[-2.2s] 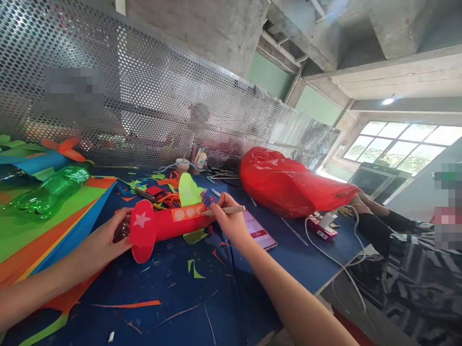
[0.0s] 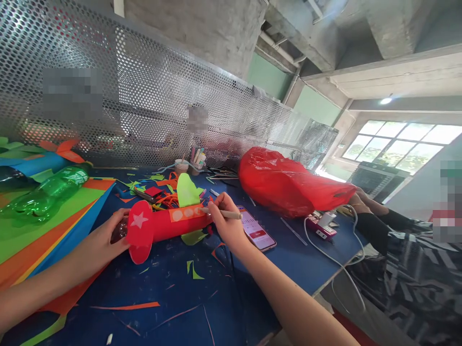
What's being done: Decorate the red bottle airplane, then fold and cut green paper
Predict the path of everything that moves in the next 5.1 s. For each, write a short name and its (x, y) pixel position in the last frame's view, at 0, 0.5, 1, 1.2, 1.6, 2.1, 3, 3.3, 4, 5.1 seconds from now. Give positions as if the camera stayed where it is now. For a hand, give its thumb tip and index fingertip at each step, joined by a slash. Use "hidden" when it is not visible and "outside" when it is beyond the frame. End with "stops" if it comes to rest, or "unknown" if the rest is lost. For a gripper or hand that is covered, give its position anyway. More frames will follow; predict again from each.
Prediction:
gray marker pen: (222, 213) (213, 229) (225, 211) (222, 212) stops
right hand: (209, 202)/(215, 210) (199, 215)/(203, 217) (211, 201)/(219, 207) (210, 203)/(218, 210) (208, 205)/(215, 210) (209, 204)/(216, 211) stops

